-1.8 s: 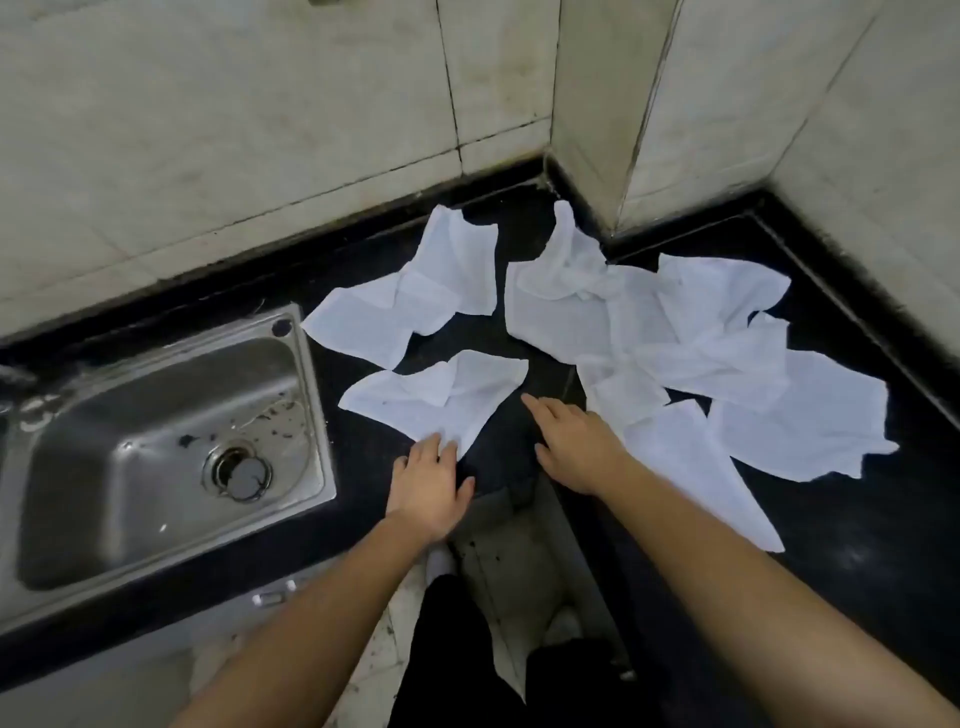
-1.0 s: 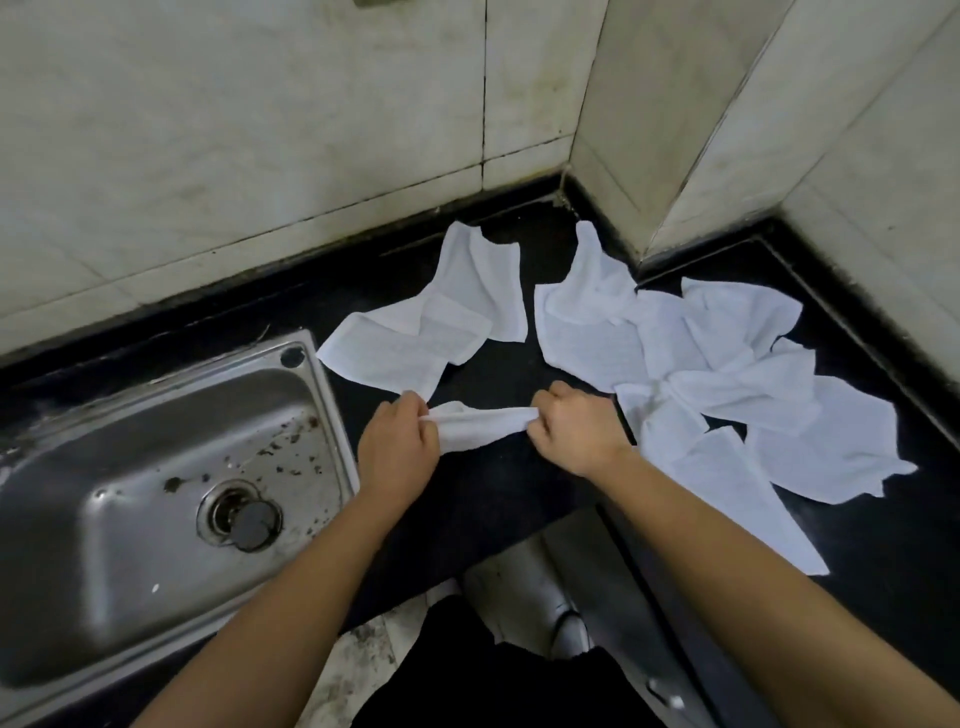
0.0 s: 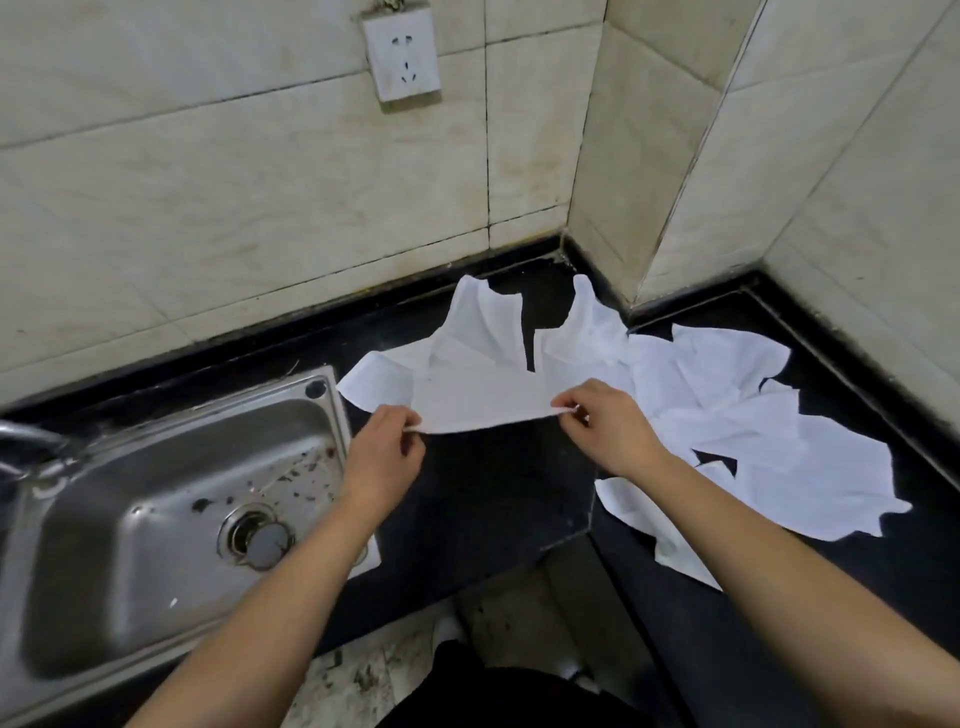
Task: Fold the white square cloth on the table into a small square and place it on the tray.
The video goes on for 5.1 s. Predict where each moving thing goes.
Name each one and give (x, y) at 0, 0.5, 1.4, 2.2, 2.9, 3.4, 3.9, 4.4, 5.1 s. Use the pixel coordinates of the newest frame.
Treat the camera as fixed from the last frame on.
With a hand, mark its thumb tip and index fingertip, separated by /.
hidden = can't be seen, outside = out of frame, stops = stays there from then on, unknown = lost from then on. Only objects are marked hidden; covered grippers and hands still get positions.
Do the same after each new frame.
white square cloth: (483, 401) (478, 515) (470, 478) (453, 483) (472, 477) (472, 479) (428, 482) (423, 487) (422, 488)
left hand: (410, 436)/(414, 424) (423, 599)/(426, 594) (402, 465)/(397, 463) (434, 502)/(427, 466) (473, 499)/(458, 456) (473, 499)/(459, 456) (362, 473)/(384, 480) (374, 472)/(383, 475) (410, 512)/(400, 468)
right hand: (566, 416)/(556, 406) (563, 566)/(555, 565) (528, 444)/(533, 441) (471, 487)/(486, 443) (522, 470)/(547, 470) (519, 466)/(533, 469) (439, 473)/(441, 461) (440, 487)/(435, 473) (443, 514)/(445, 455)

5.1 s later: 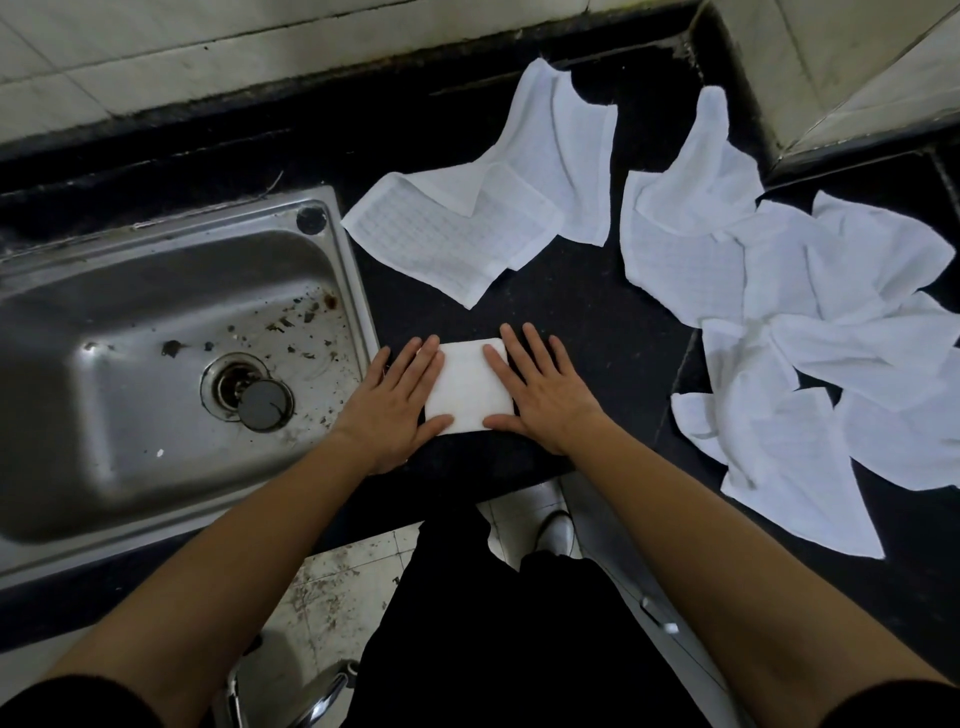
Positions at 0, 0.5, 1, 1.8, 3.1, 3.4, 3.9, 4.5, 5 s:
white square cloth: (466, 386) (469, 386) (498, 372) (768, 527) hidden hidden hidden outside outside
left hand: (447, 410)/(433, 349) (448, 409)/(433, 348) (451, 368)/(416, 322) (751, 483)/(746, 469) unknown
right hand: (486, 414)/(492, 340) (497, 362)/(512, 357) (513, 353)/(523, 353) (860, 545)/(832, 506) unknown

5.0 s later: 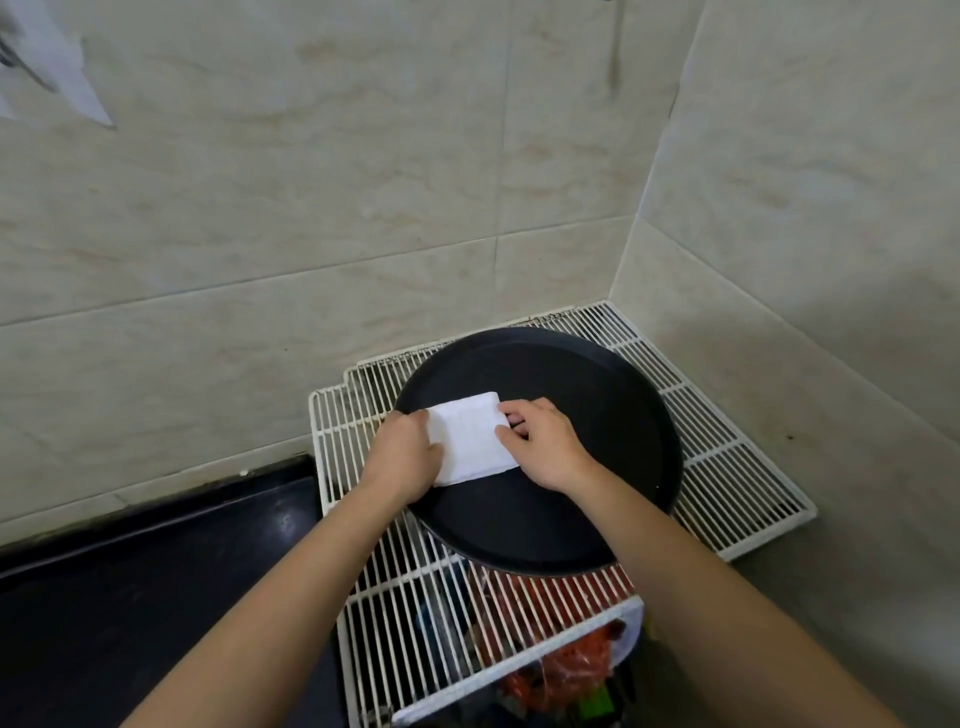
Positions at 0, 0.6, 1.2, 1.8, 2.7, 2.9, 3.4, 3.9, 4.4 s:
left hand: (433, 441)/(426, 433) (382, 483)/(339, 418) outside unknown
right hand: (501, 427)/(501, 403) (507, 438)/(521, 375) outside unknown

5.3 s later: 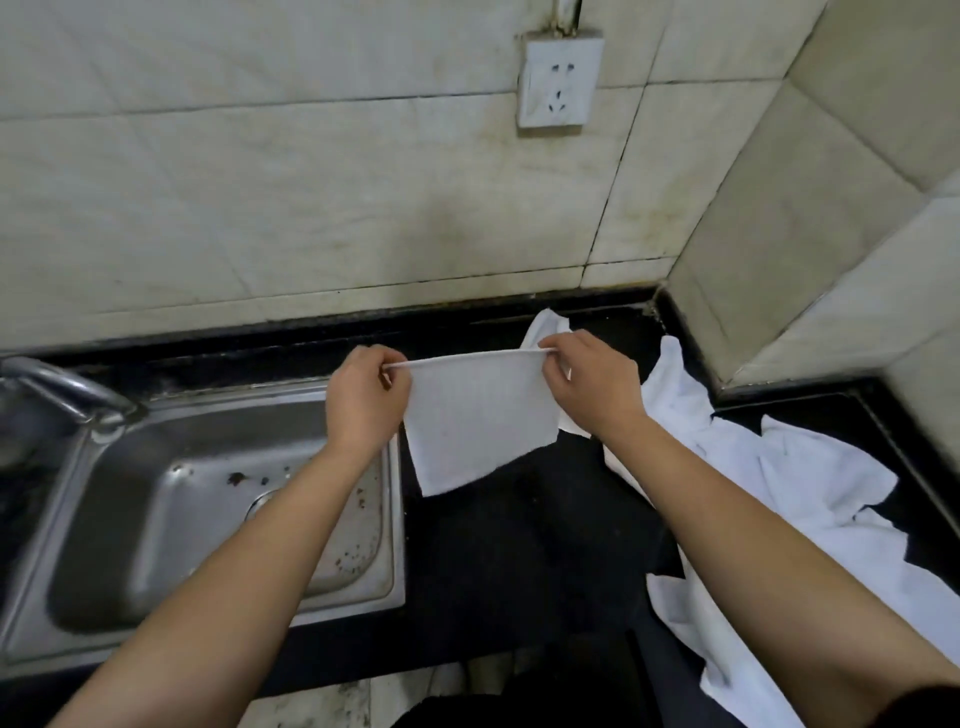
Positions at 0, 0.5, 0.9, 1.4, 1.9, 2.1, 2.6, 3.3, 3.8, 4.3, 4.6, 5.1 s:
white square cloth: (478, 416) (476, 484) (474, 522) (472, 497) (466, 499) (473, 505) (484, 512) (482, 512) (478, 511) (480, 513) (479, 513) (498, 520)
left hand: (396, 371)/(401, 367) (403, 565)/(411, 558) (407, 593)/(415, 587) (400, 484)/(401, 477) (446, 507)/(434, 470) (460, 533)/(440, 493) (470, 543)/(447, 500) (470, 543)/(445, 499) (465, 542)/(443, 497) (467, 542)/(446, 497) (466, 543)/(445, 497) (491, 541)/(470, 490)
right hand: (552, 353)/(544, 342) (554, 528)/(546, 516) (549, 564)/(546, 562) (530, 458)/(531, 455) (487, 500)/(485, 460) (497, 518)/(500, 473) (539, 489)/(553, 478) (543, 477)/(555, 477) (508, 504)/(526, 459) (535, 484)/(536, 501) (530, 486)/(538, 487) (546, 489)/(548, 489)

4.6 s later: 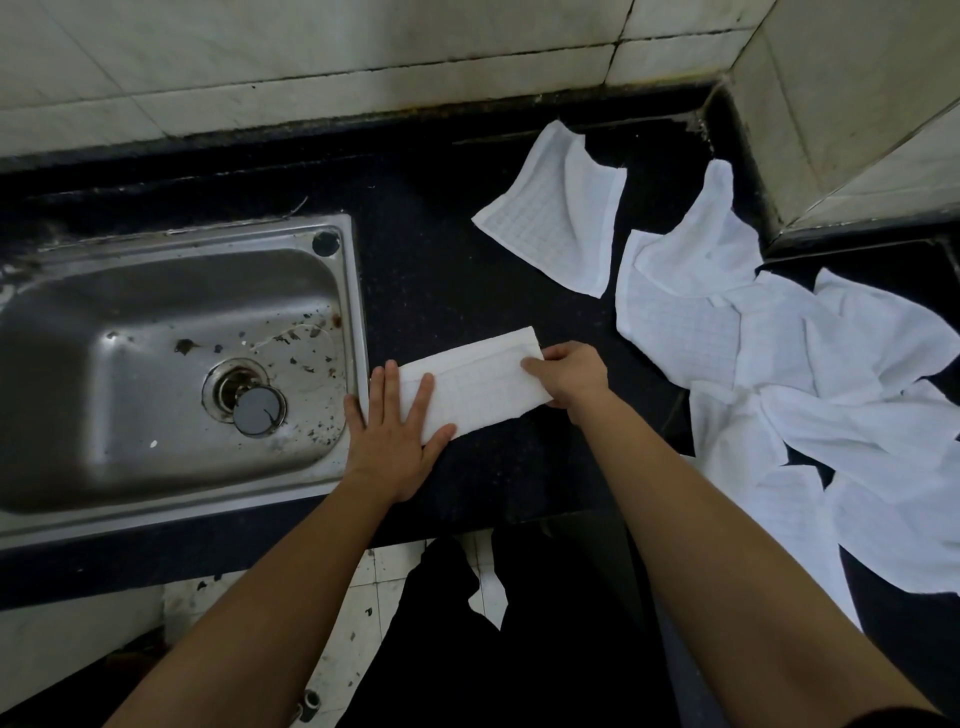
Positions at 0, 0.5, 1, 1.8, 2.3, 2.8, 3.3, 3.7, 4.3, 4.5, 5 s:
white square cloth: (463, 387) (483, 397) (430, 407) (426, 412) (431, 407) (441, 375) (438, 380) (644, 483) hidden hidden hidden
left hand: (447, 422)/(422, 371) (476, 421)/(451, 362) (383, 412)/(380, 395) (429, 441)/(402, 370) (426, 440)/(398, 365) (387, 377)/(382, 347) (430, 348)/(440, 340) (595, 375)/(599, 371) outside outside unknown
right hand: (524, 358)/(534, 358) (544, 363)/(546, 362) (440, 392)/(443, 377) (456, 419)/(451, 365) (458, 385)/(486, 363) (462, 357)/(470, 352) (493, 352)/(489, 336) (673, 440)/(668, 412) outside unknown

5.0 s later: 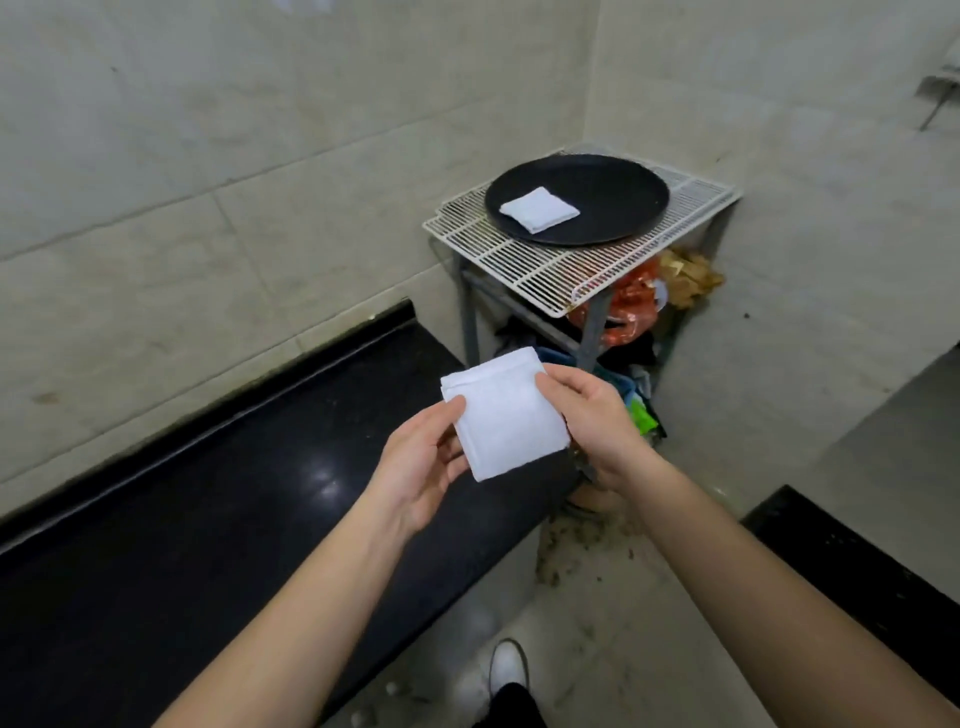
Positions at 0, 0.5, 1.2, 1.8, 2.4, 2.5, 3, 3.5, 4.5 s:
white square cloth: (506, 413) (613, 212) (632, 123) (637, 125) (653, 105) (653, 105) hidden hidden hidden
left hand: (462, 403)/(473, 403) (574, 229)/(576, 234) (578, 182)/(564, 176) (589, 190)/(566, 174) (531, 178)/(497, 164) (508, 195)/(465, 188) (314, 419)/(212, 424) outside unknown
right hand: (540, 373)/(530, 368) (645, 215)/(637, 216) (620, 165)/(608, 160) (610, 168)/(598, 155) (575, 153)/(568, 131) (540, 172)/(528, 149) (363, 356)/(320, 309) outside outside

